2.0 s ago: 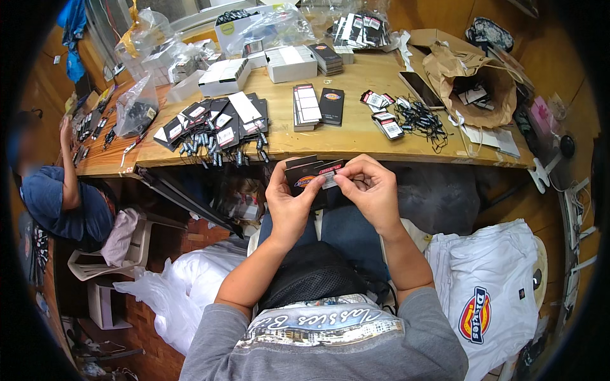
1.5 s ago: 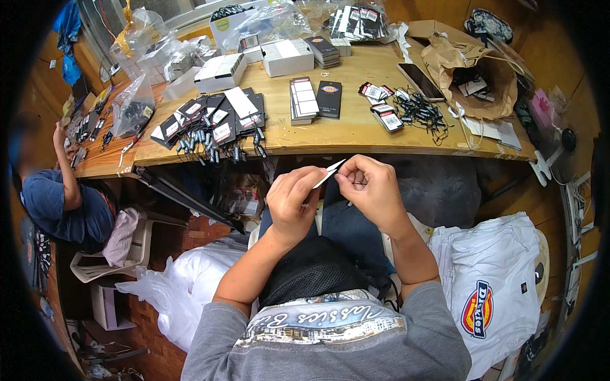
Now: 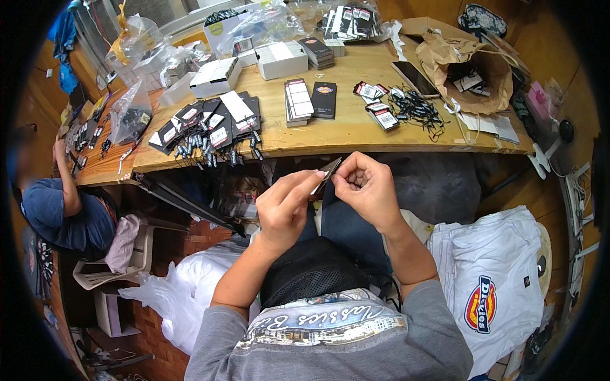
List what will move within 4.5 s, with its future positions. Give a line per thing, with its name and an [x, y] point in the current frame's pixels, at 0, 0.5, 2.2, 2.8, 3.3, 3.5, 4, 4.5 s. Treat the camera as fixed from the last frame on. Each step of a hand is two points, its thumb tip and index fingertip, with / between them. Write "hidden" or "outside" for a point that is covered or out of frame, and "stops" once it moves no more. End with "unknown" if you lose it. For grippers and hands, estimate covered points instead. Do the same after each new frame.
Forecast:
bundle of black and white hang tags: [325, 176] [318, 172] [316, 183] [320, 185] [325, 196] [330, 192] [330, 197] [308, 220]
black string fastener: hidden hidden [329, 184] [341, 178] [339, 180] [339, 179] [337, 182] [304, 192]
left hand: [306, 189]/[319, 173] [307, 192]/[318, 177] [289, 171]/[285, 172] [304, 172]/[309, 166] [331, 185]/[325, 165] [331, 186]/[327, 169] [333, 186]/[328, 169] [272, 129]/[295, 123]
right hand: [334, 179]/[341, 178] [329, 178]/[336, 175] [336, 187]/[335, 182] [350, 179]/[343, 170] [350, 171]/[344, 174] [349, 169]/[343, 173] [343, 173]/[339, 178] [300, 199]/[303, 200]

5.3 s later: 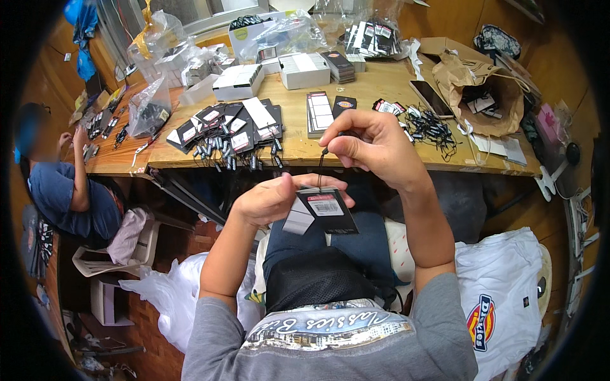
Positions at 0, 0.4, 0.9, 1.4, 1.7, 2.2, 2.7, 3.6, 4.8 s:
bundle of black and white hang tags: [326, 210] [284, 176] [244, 117] [252, 111] stops
black Dickies hang tag: [345, 106] [344, 110] [343, 113] [343, 114] [344, 103] [354, 102] [342, 117] [354, 160] [336, 197]
white label hang tag: [319, 110] [319, 110] [319, 110] [326, 105] [321, 69] [353, 121] [361, 139] [365, 177] [321, 217]
small barcode tag with red stripe: hidden hidden hidden hidden hidden [387, 108] [366, 93] [355, 147] [341, 189]
black string fastener: [322, 160] [316, 134] hidden hidden hidden hidden hidden hidden hidden
black string fastener: hidden hidden hidden hidden hidden hidden hidden [444, 78] [410, 149]
left hand: [287, 174]/[344, 188] [298, 171]/[309, 142] [235, 123]/[247, 115] [322, 113]/[308, 86] [312, 81]/[299, 68] [348, 85]/[343, 82] [335, 100]/[330, 101] [346, 139]/[344, 135] [334, 180]/[332, 174]
right hand: [330, 147]/[326, 145] [320, 132]/[318, 123] [325, 108]/[323, 104] [345, 113]/[356, 98] [347, 91]/[358, 79] [367, 87]/[369, 81] [374, 93]/[377, 93] [447, 86]/[449, 83] [415, 140]/[415, 140]

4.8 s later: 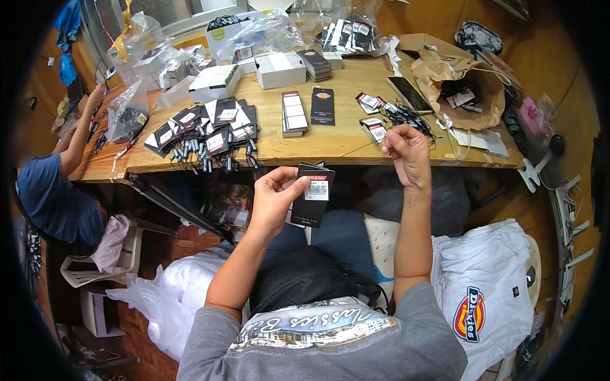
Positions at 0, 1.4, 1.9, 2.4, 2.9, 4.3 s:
black Dickies hang tag: [312, 196] [313, 189] [314, 187] [316, 183] [310, 190] [297, 189]
white label hang tag: [293, 217] hidden [305, 183] [310, 182] [295, 179] [292, 185]
small barcode tag with red stripe: [316, 188] [320, 182] [323, 181] [323, 180] [321, 181] [302, 187]
black string fastener: [386, 145] [337, 210] [339, 201] [333, 192] [326, 183] [315, 199]
left hand: [308, 179]/[307, 174] [310, 194]/[311, 180] [305, 199]/[312, 171] [301, 196]/[311, 172] [294, 184]/[300, 166] [278, 172]/[276, 173]
right hand: [391, 135]/[391, 135] [327, 187]/[330, 188] [331, 178]/[336, 178] [327, 186]/[333, 186] [328, 184]/[334, 181] [322, 201]/[322, 195]

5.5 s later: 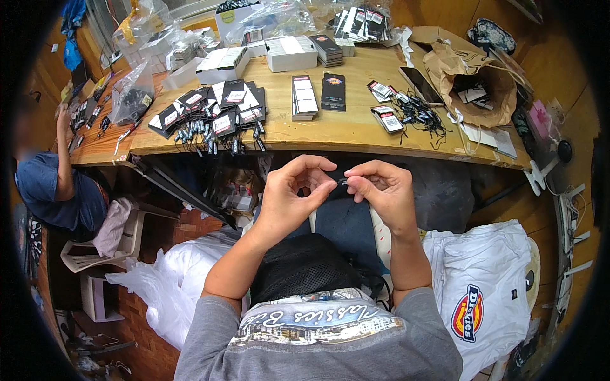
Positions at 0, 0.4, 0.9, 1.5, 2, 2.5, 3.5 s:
black Dickies hang tag: [334, 190] [320, 226] [325, 222] [281, 125] [197, 100] stops
white label hang tag: hidden [317, 228] [307, 221] [258, 105] hidden hidden hidden
small barcode tag with red stripe: hidden [326, 216] [330, 218] [240, 139] [195, 98] stops
black string fastener: [342, 181] [340, 191] [329, 197] [323, 155] hidden hidden hidden
black Dickies hang tag: [334, 91] [334, 91] [334, 91] [334, 91] [334, 91] [339, 80] [348, 109]
white label hang tag: [304, 95] [304, 95] [304, 95] [304, 95] [304, 95] [305, 82] [327, 138]
left hand: [332, 186]/[331, 165] [337, 189]/[339, 164] [326, 196]/[333, 179] [243, 119]/[249, 108] [287, 92]/[282, 74] [300, 77]/[294, 60] [317, 95]/[313, 94]
right hand: [351, 180]/[348, 173] [348, 188]/[346, 183] [339, 194]/[334, 189] [348, 176]/[337, 163] [334, 90]/[341, 74] [335, 72]/[345, 63] [379, 86]/[388, 84]

